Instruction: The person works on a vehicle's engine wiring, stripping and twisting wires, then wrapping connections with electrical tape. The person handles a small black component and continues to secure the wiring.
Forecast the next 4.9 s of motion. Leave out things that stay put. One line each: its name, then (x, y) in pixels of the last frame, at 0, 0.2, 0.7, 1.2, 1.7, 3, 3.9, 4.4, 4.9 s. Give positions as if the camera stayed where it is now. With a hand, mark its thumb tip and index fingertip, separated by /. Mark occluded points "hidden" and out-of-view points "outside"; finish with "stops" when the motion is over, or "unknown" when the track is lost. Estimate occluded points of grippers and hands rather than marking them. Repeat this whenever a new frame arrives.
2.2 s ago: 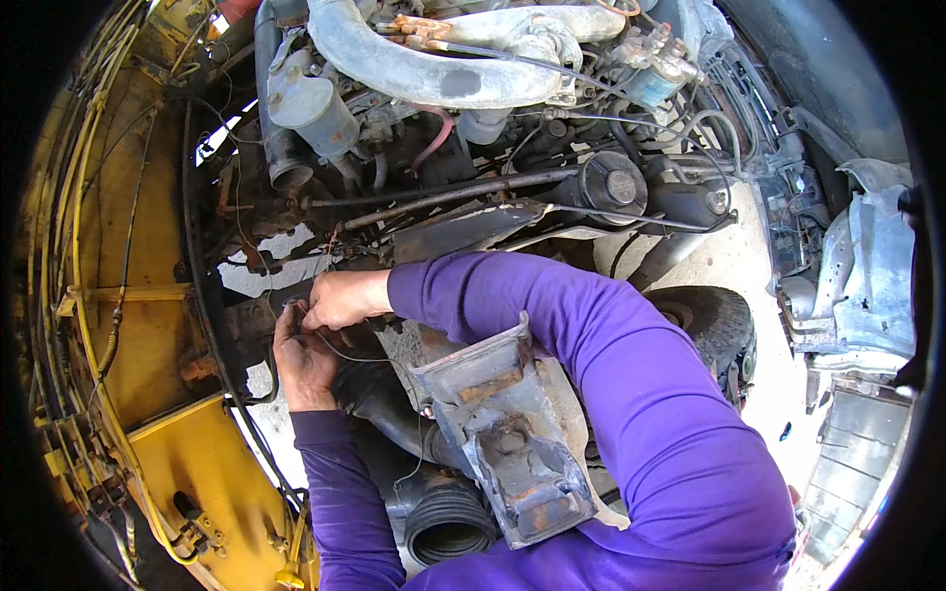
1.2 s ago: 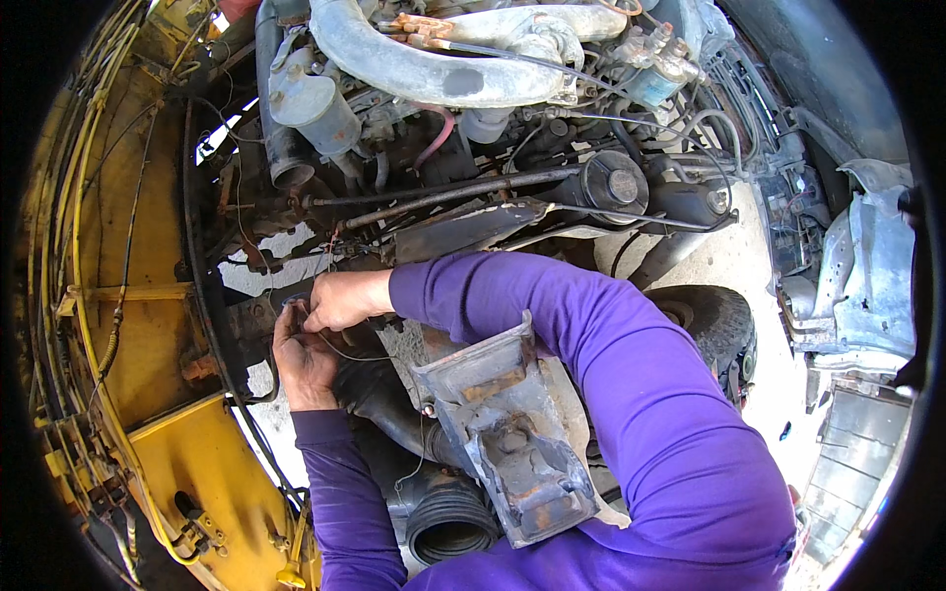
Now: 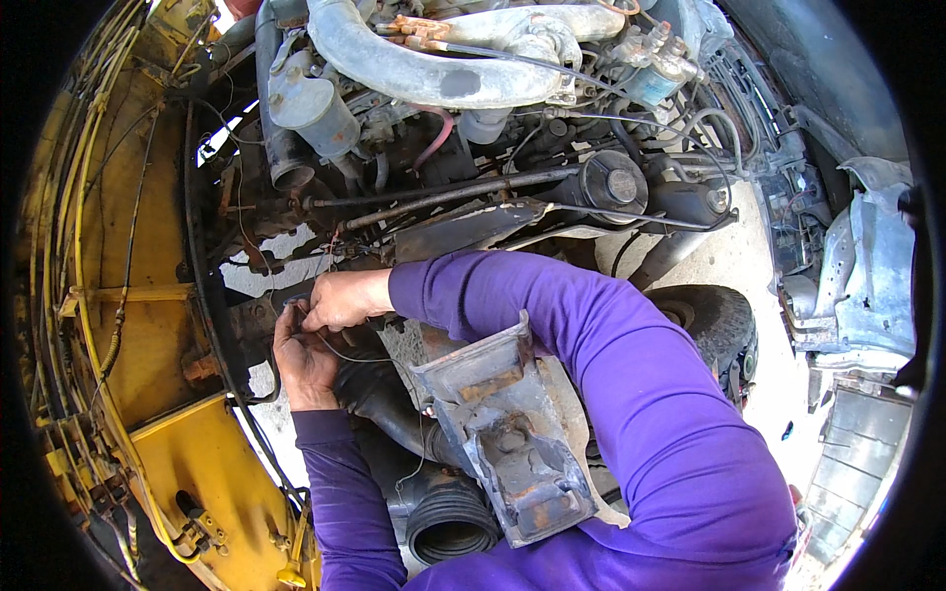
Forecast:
blue wire lead: (296, 303) (296, 303) (296, 304) (305, 294) (305, 292) (322, 279) (353, 266) (329, 275) (325, 277)
thin grey wire piece: (352, 359) (352, 358) (353, 364) (358, 353) (361, 349) (375, 341) (399, 341) (382, 348) (381, 348)
left hand: (283, 311)/(295, 301) (284, 310)/(296, 302) (283, 308)/(300, 301) (296, 301)/(306, 296) (302, 298)/(313, 292) (313, 284)/(318, 290) (337, 272)/(336, 277) (323, 287)/(326, 294) (319, 296)/(321, 296)
right hand: (303, 329)/(328, 331) (305, 329)/(330, 330) (305, 347)/(321, 343) (316, 332)/(334, 329) (315, 326)/(340, 325) (732, 390)/(718, 367) unknown

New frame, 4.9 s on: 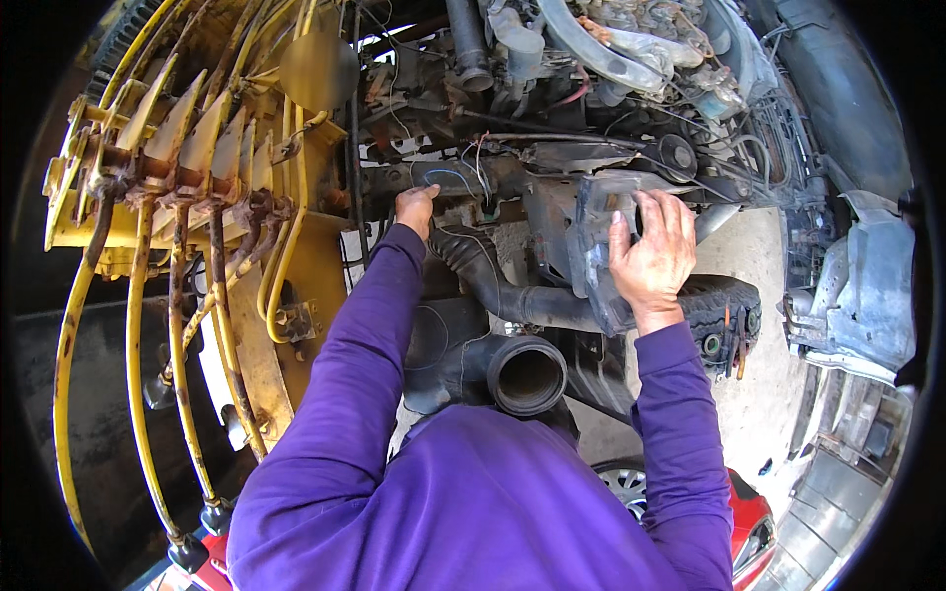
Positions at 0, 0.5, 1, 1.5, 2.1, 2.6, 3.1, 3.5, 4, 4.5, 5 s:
left hand: (436, 185)/(433, 188) (449, 205)/(445, 206) (450, 207)/(440, 208) (454, 209)/(444, 211) (448, 205)/(439, 207) (452, 202)/(443, 205) (451, 203)/(438, 202) (450, 202)/(438, 203) (451, 203)/(440, 204) (450, 203)/(439, 204) (456, 202)/(446, 202)

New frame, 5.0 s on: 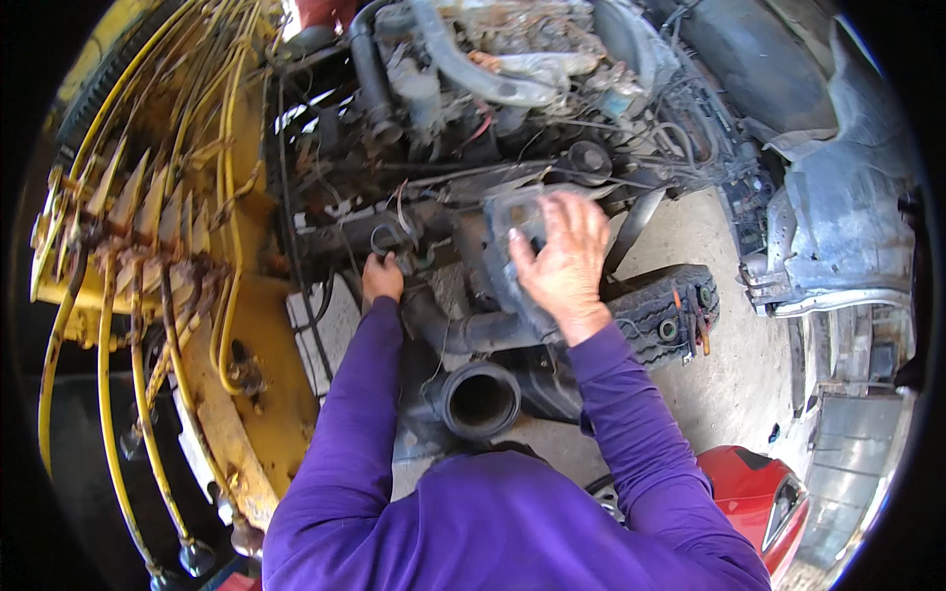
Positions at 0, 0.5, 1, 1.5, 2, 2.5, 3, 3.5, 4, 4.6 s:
thin grey wire piece: hidden hidden hidden hidden hidden hidden hidden hidden (462, 440) (634, 435)
left hand: (388, 254)/(380, 256) (382, 240)/(389, 242) (375, 252)/(385, 255) (371, 252)/(381, 253) (365, 256)/(378, 256) (363, 254)/(376, 255) (364, 253)/(379, 253) (364, 252)/(377, 253) (353, 250)/(353, 254) (432, 432)/(425, 422)
right hand: (520, 234)/(539, 203) (396, 268)/(404, 259) (373, 269)/(374, 273) (374, 272)/(380, 276) (376, 268)/(377, 278) (354, 320)/(360, 314) (355, 339)/(360, 329) (358, 333)/(363, 325) (514, 497)/(516, 495) (655, 429)/(650, 424)

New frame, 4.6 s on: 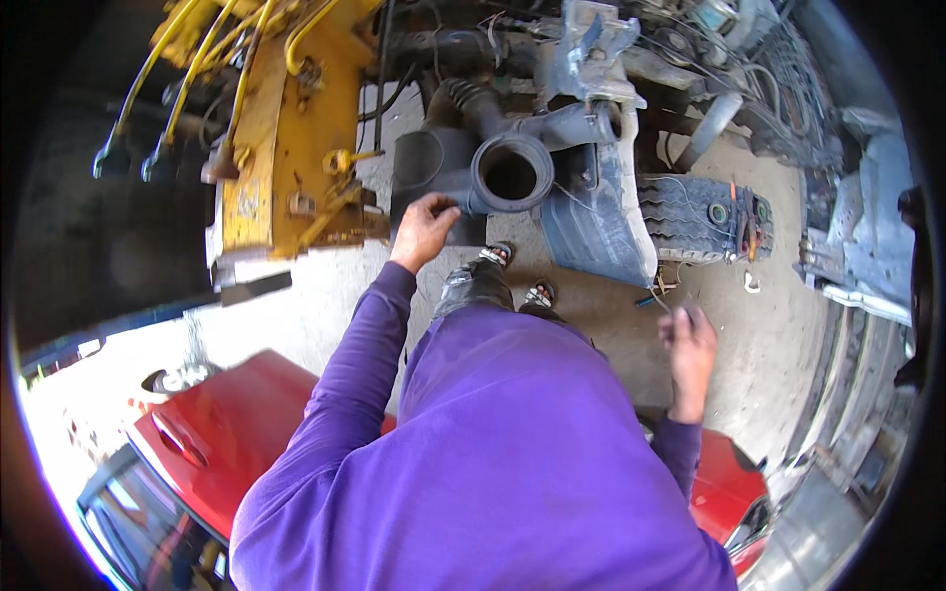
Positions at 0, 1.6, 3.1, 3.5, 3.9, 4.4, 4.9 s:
thin grey wire piece: (661, 303) (649, 338) hidden hidden hidden hidden hidden
red and white wire bundle: (496, 28) (496, 28) (496, 28) (496, 28) (488, 30) (511, 41) (507, 47)
small black electrical tape roll: hidden hidden (770, 235) (767, 179) outside (518, 14) (508, 18)
left hand: (457, 211)/(455, 205) (397, 317)/(393, 319) unknown
right hand: (685, 303)/(680, 300) (655, 352)/(654, 353) (765, 232)/(768, 230) (758, 177)/(761, 171) outside (529, 24)/(520, 17) (519, 28)/(510, 19)

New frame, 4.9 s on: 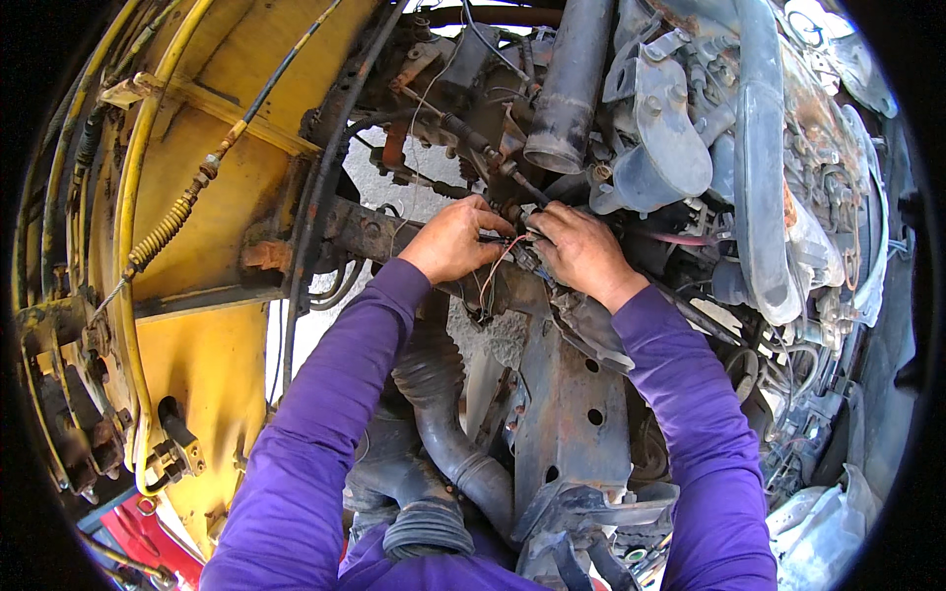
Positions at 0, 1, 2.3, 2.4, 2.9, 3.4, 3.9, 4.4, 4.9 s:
left hand: (496, 247)/(507, 228) (520, 244)/(513, 237) (520, 245)/(516, 239) (522, 242)/(517, 235) (517, 241)/(515, 232) (520, 240)/(516, 234) (519, 239)/(517, 230) (482, 245)/(484, 227) (508, 247)/(505, 235)

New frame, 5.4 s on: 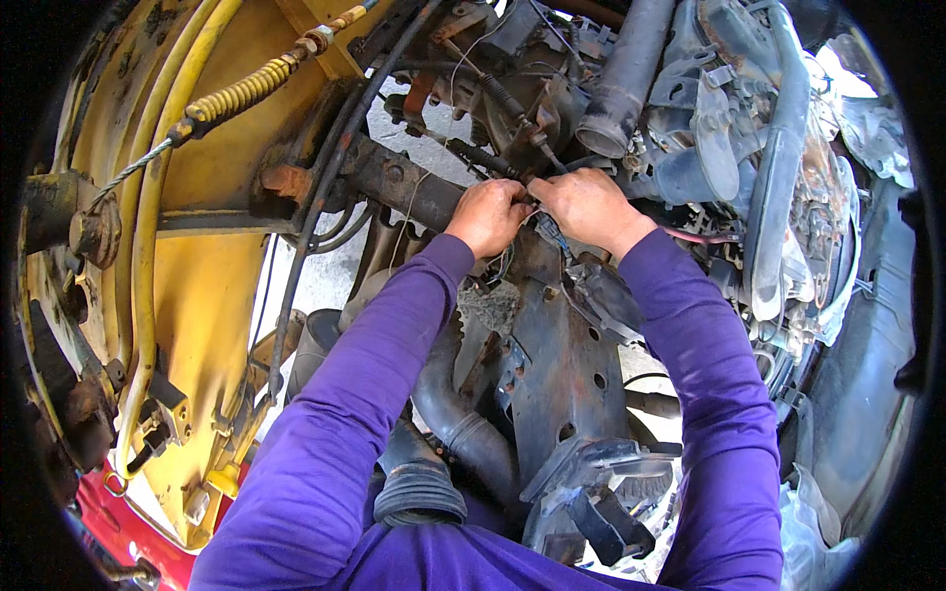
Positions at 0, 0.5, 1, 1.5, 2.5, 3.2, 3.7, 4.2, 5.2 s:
small black electrical tape roll: (532, 192) (531, 189) (537, 198) (536, 193) (554, 195) (587, 224) (625, 250) (644, 535) hidden
left hand: (528, 208)/(521, 198) (528, 208)/(522, 200) (533, 211)/(526, 200) (530, 209)/(525, 202) (530, 213)/(519, 207) (510, 208)/(498, 216) (503, 149)/(473, 149) (454, 450)/(468, 425) (481, 565)/(499, 561)
right hand: (551, 203)/(546, 194) (547, 212)/(544, 204) (544, 207)/(549, 201) (560, 213)/(546, 200) (573, 200)/(581, 202) (582, 237)/(596, 225) (613, 251)/(615, 243) (644, 538)/(644, 534) (597, 515)/(599, 510)

